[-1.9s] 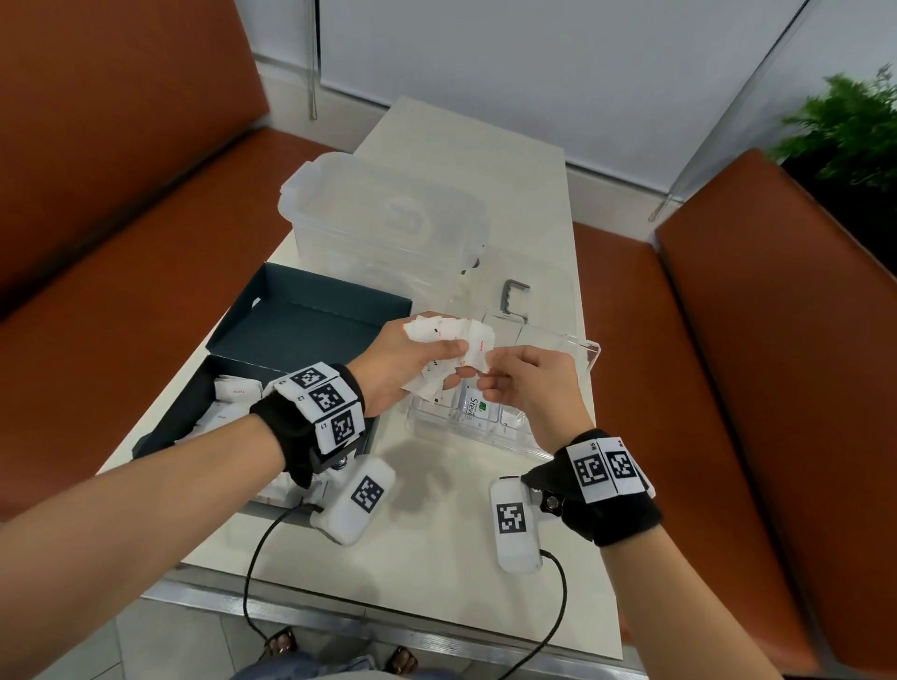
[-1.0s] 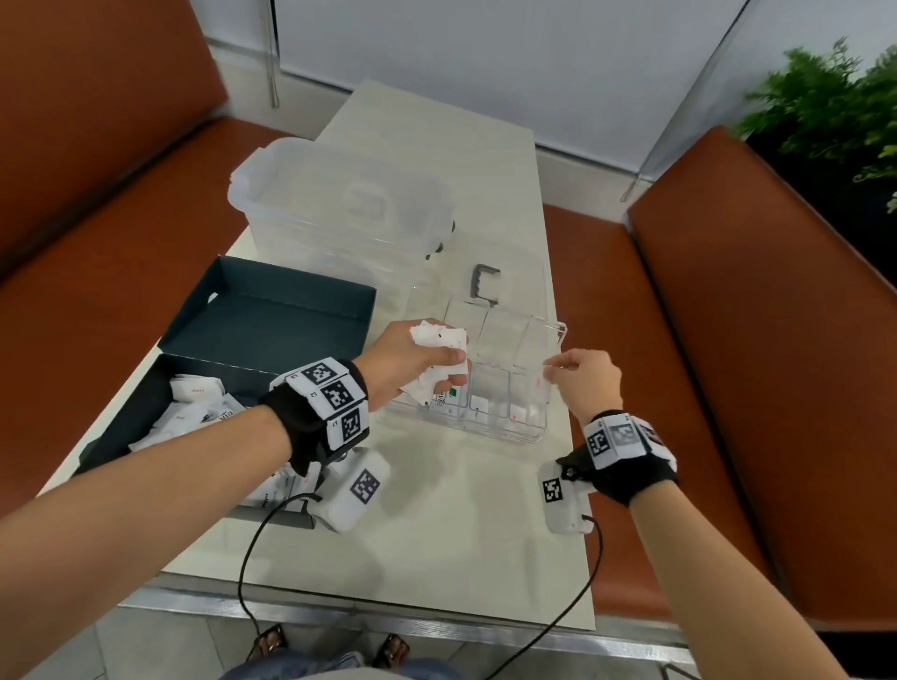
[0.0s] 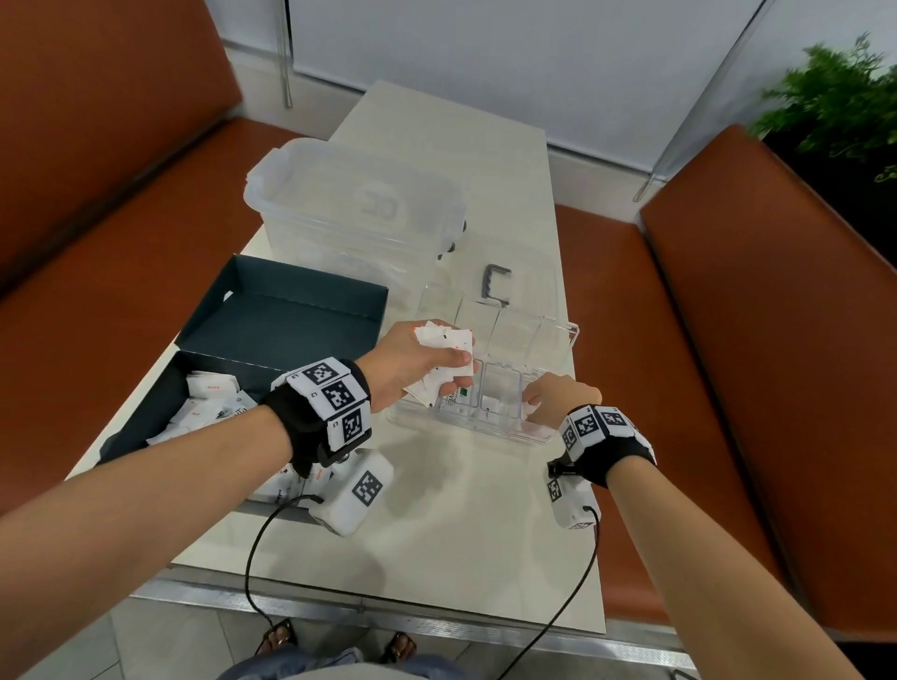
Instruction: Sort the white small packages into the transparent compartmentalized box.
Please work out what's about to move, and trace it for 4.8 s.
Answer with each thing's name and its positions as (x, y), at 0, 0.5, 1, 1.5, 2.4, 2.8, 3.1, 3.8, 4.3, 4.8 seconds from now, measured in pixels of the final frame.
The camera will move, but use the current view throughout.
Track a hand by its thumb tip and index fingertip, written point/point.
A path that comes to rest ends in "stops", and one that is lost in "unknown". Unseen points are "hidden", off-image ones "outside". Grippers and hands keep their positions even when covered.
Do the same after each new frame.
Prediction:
bunch of small white packets: (442, 358) (437, 360) (438, 374) (426, 371) (426, 379) (427, 377) (430, 379) (442, 372) (421, 357) (400, 345)
white packet with orange print: hidden hidden (478, 358) (512, 347) (531, 409) (530, 403) (532, 409) (531, 411) (530, 413) hidden
white packet with black print: hidden hidden hidden hidden hidden hidden hidden (492, 348) (523, 333) (504, 383)
white packet with orange print: hidden hidden hidden hidden hidden hidden hidden hidden (462, 350) (439, 336)
left hand: (468, 362)/(465, 347) (465, 361)/(462, 346) (465, 356)/(476, 354) (439, 368)/(470, 349) (440, 371)/(469, 355) (443, 369)/(471, 355) (448, 369)/(476, 356) (453, 352)/(475, 349) (449, 355)/(457, 335) (428, 341)/(434, 320)
right hand: (529, 418)/(521, 396) (524, 402)/(524, 379) (492, 342)/(492, 342) (530, 337)/(525, 331) (530, 421)/(522, 394) (523, 413)/(519, 396) (532, 409)/(524, 390) (473, 358)/(479, 344) (532, 337)/(531, 327) (513, 386)/(516, 371)

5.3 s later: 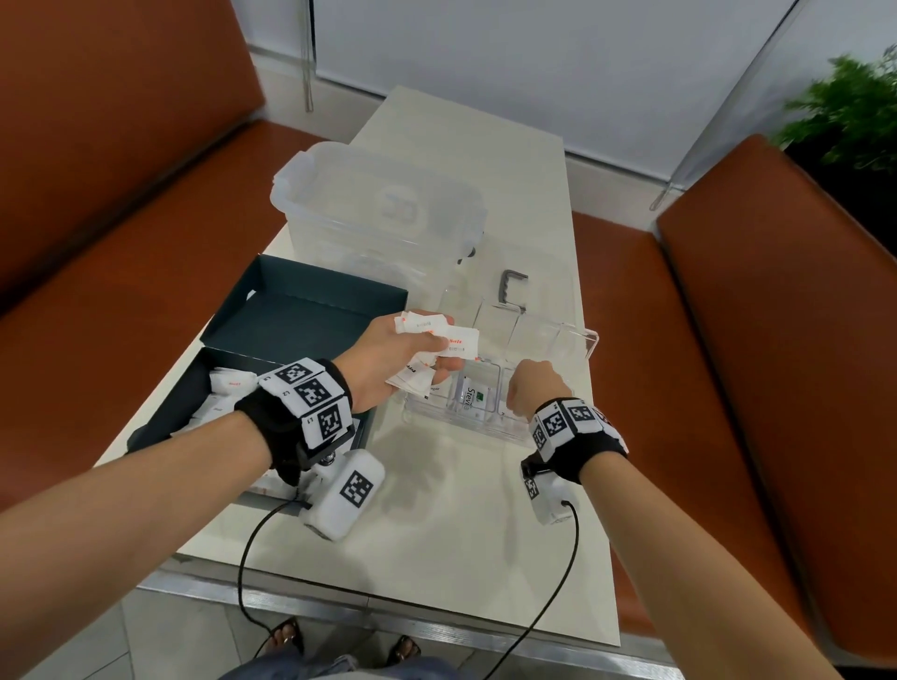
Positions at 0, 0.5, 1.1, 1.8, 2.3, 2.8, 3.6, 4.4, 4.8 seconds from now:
bunch of small white packets: (418, 351) (424, 354) (457, 355) (459, 368) (455, 368) (459, 369) (439, 347) (495, 354) (509, 357)
white packet with orange print: (458, 342) (467, 345) (496, 347) (555, 406) (549, 414) (547, 417) hidden (551, 425) (551, 425)
white packet with orange print: hidden hidden hidden hidden hidden hidden (480, 326) (543, 340) (566, 348)
left hand: (449, 345)/(455, 326) (454, 350)/(459, 330) (490, 352)/(488, 341) (483, 344)/(492, 349) (480, 345)/(490, 348) (481, 345)/(493, 349) (460, 316)/(477, 331) (530, 338)/(531, 326) (551, 344)/(552, 336)
right hand: (524, 396)/(517, 397) (526, 381)/(516, 381) (495, 352)/(486, 332) (570, 405)/(561, 388) (558, 419)/(545, 400) (562, 426)/(544, 401) (505, 327)/(500, 322) (550, 345)/(544, 342) (574, 351)/(568, 355)

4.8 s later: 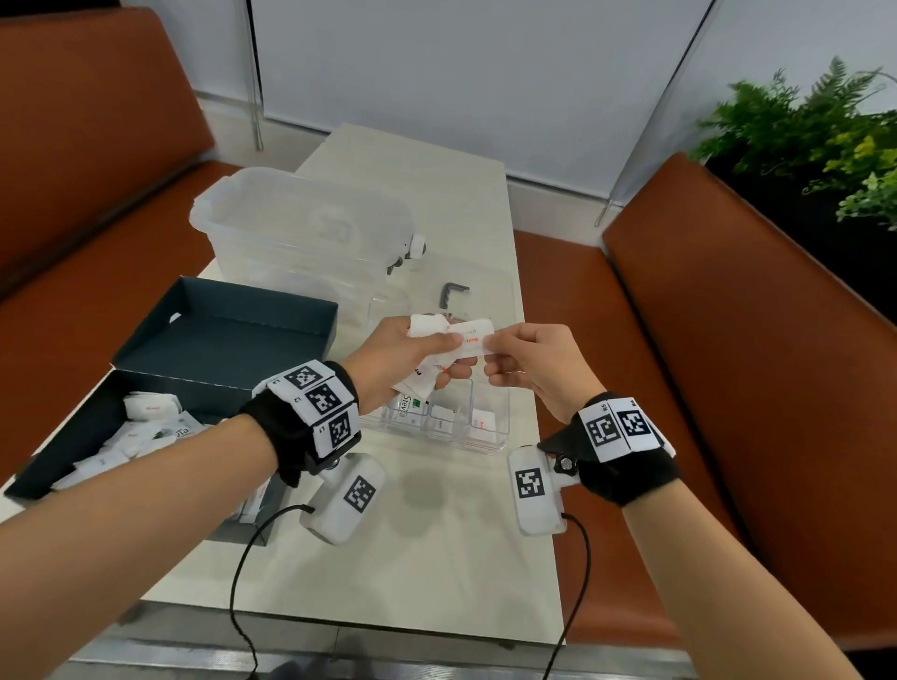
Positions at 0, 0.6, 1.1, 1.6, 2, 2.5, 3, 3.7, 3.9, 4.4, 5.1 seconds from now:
bunch of small white packets: (425, 353) (430, 371) (426, 386) (423, 386) (418, 385) (408, 391) (402, 376) (389, 347) (389, 350) (412, 349) (396, 345)
white packet with orange print: (472, 336) (510, 359) (487, 418) (483, 422) (483, 420) (481, 423) (481, 423) hidden hidden hidden hidden
white packet with orange print: hidden hidden hidden hidden hidden hidden (444, 341) (424, 336) (420, 340) (445, 348) (490, 407)
left hand: (462, 336)/(467, 330) (460, 350)/(463, 355) (457, 364)/(460, 366) (453, 362)/(456, 365) (448, 360)/(452, 365) (425, 355)/(442, 362) (420, 349)/(432, 349) (414, 340)/(417, 323) (416, 344)/(419, 328) (439, 348)/(441, 337) (425, 338)/(426, 334)
right hand: (488, 343)/(486, 349) (524, 352)/(521, 342) (489, 401)/(478, 399) (479, 421)/(479, 403) (473, 425)/(473, 410) (479, 384)/(477, 375) (450, 344)/(450, 345) (437, 345)/(444, 339) (430, 347)/(442, 339) (453, 337)/(451, 332) (496, 397)/(488, 393)

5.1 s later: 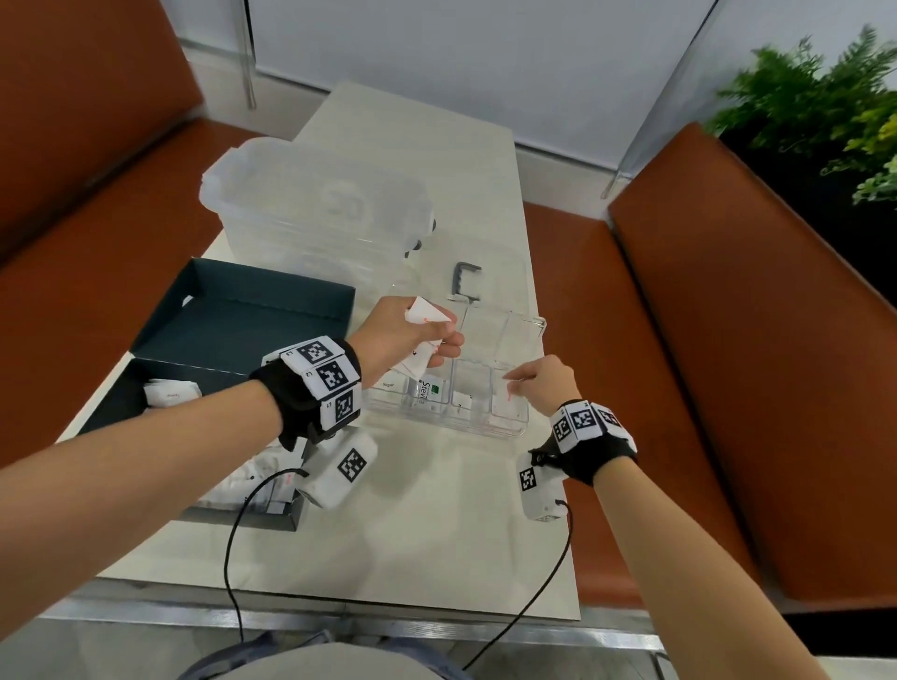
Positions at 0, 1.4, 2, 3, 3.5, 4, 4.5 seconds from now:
bunch of small white packets: (422, 336) (427, 367) (435, 358) (423, 363) (424, 368) (422, 368) (433, 347)
white packet with orange print: hidden (460, 333) (470, 339) (519, 364) (506, 387) (502, 402) (502, 403)
left hand: (452, 330)/(451, 325) (441, 344)/(467, 341) (466, 343)/(473, 335) (451, 352)/(452, 329) (455, 359)/(458, 339) (454, 357)/(457, 338) (441, 303)/(452, 302)
right hand: (514, 384)/(506, 380) (472, 327)/(475, 327) (484, 333)/(486, 325) (530, 359)/(523, 355) (519, 366)/(514, 370) (522, 376)/(517, 372) (427, 348)/(449, 335)

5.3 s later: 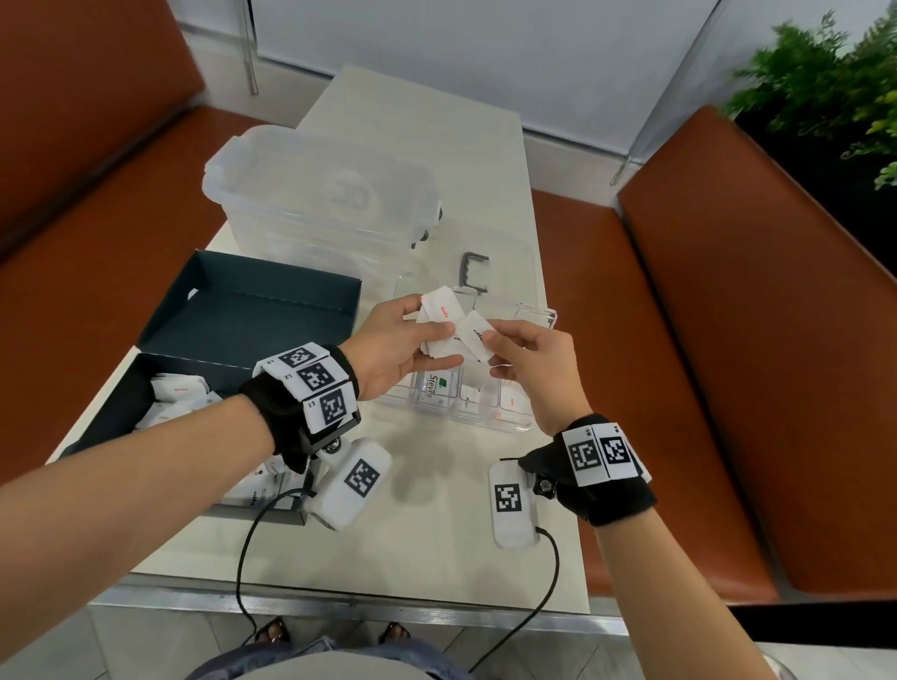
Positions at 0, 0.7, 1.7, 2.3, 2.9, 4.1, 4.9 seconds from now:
bunch of small white packets: (444, 322) (449, 331) (438, 342) (430, 337) (435, 345) (437, 349) (451, 354)
white packet with black print: (476, 334) (483, 337) (467, 351) (482, 327) (474, 354) (472, 395) (472, 395)
white packet with orange print: hidden hidden hidden hidden hidden (441, 331) (514, 375)
left hand: (452, 329)/(452, 308) (462, 322)/(462, 312) (450, 339)/(452, 332) (436, 335)/(438, 333) (445, 342)/(451, 341) (453, 345)/(454, 338) (470, 345)/(474, 347)
right hand: (488, 334)/(484, 325) (477, 350)/(484, 347) (468, 330)/(473, 329) (496, 317)/(490, 309) (480, 336)/(480, 331) (470, 310)/(462, 309) (530, 357)/(526, 361)

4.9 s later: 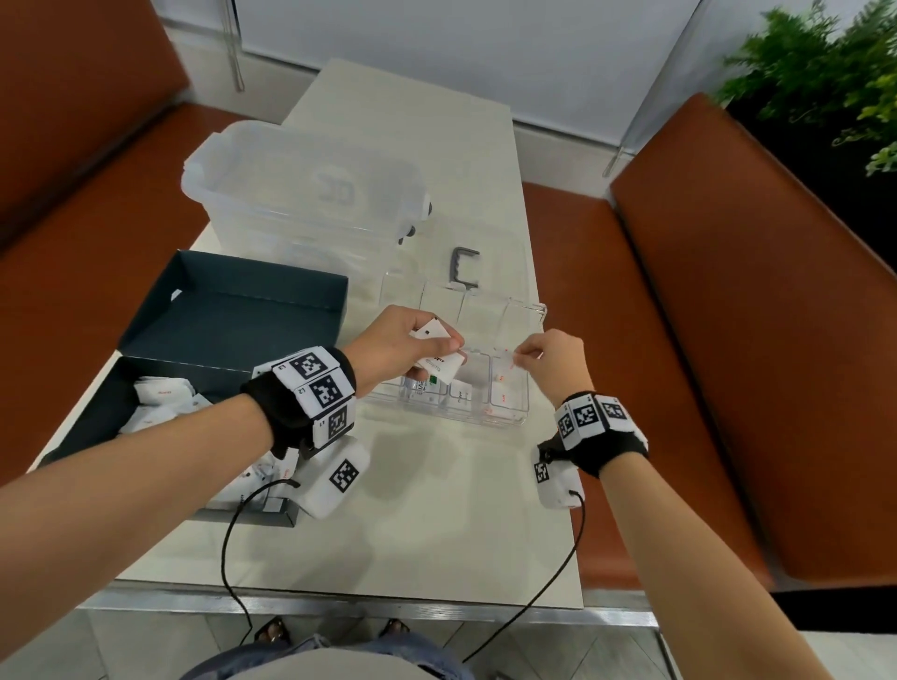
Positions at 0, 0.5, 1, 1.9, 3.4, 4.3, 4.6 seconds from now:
bunch of small white packets: (439, 351) (433, 352) (434, 349) (437, 329) hidden hidden hidden
white packet with orange print: (505, 370) (503, 390) (504, 393) (504, 401) hidden hidden hidden
white packet with black print: hidden hidden hidden (467, 344) (467, 383) hidden hidden
white packet with black print: hidden hidden hidden (437, 329) (426, 329) (468, 382) (461, 386)
left hand: (457, 342)/(462, 343) (451, 339)/(455, 343) (441, 320)/(457, 334) (455, 351)/(469, 334) (424, 347)/(449, 326) (428, 353)/(434, 346) (418, 359)/(425, 352)
right hand: (521, 352)/(517, 356) (512, 364)/(514, 365) (455, 337)/(468, 336) (478, 346)/(480, 339) (459, 369)/(457, 363) (478, 357)/(462, 363) (465, 381)/(453, 370)

